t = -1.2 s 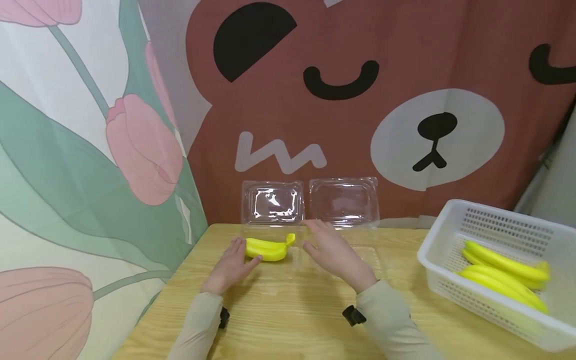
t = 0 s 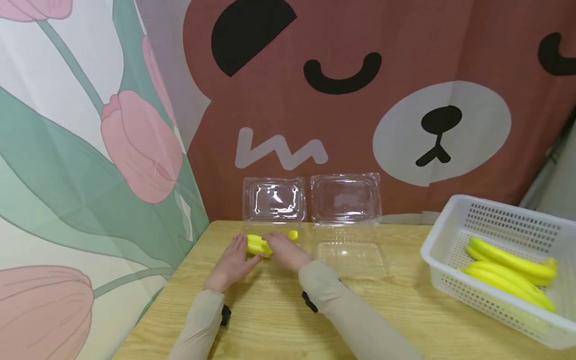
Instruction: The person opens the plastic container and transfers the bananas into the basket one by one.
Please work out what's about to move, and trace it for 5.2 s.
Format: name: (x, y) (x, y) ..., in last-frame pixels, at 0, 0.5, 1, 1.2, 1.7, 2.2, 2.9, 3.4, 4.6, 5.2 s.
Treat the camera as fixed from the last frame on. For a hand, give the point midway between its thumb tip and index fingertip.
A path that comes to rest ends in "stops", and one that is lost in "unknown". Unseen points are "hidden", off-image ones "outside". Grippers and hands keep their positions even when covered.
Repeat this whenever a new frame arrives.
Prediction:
yellow banana bunch: (272, 244) (274, 246) (275, 247) (276, 245) (283, 231) (286, 230) (307, 225) (329, 217) (390, 212) (420, 216)
right hand: (268, 247) (271, 250) (271, 252) (271, 252) (277, 235) (278, 232) (295, 228) (316, 219) (376, 211) (404, 213)

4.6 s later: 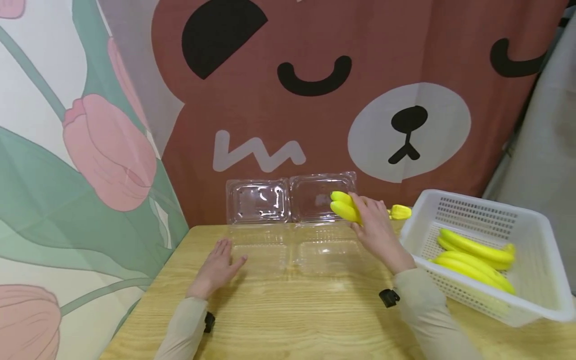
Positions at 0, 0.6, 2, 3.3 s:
yellow banana bunch: (365, 209) (393, 211) (483, 228) (463, 259)
right hand: (352, 208) (378, 210) (463, 220) (468, 223)

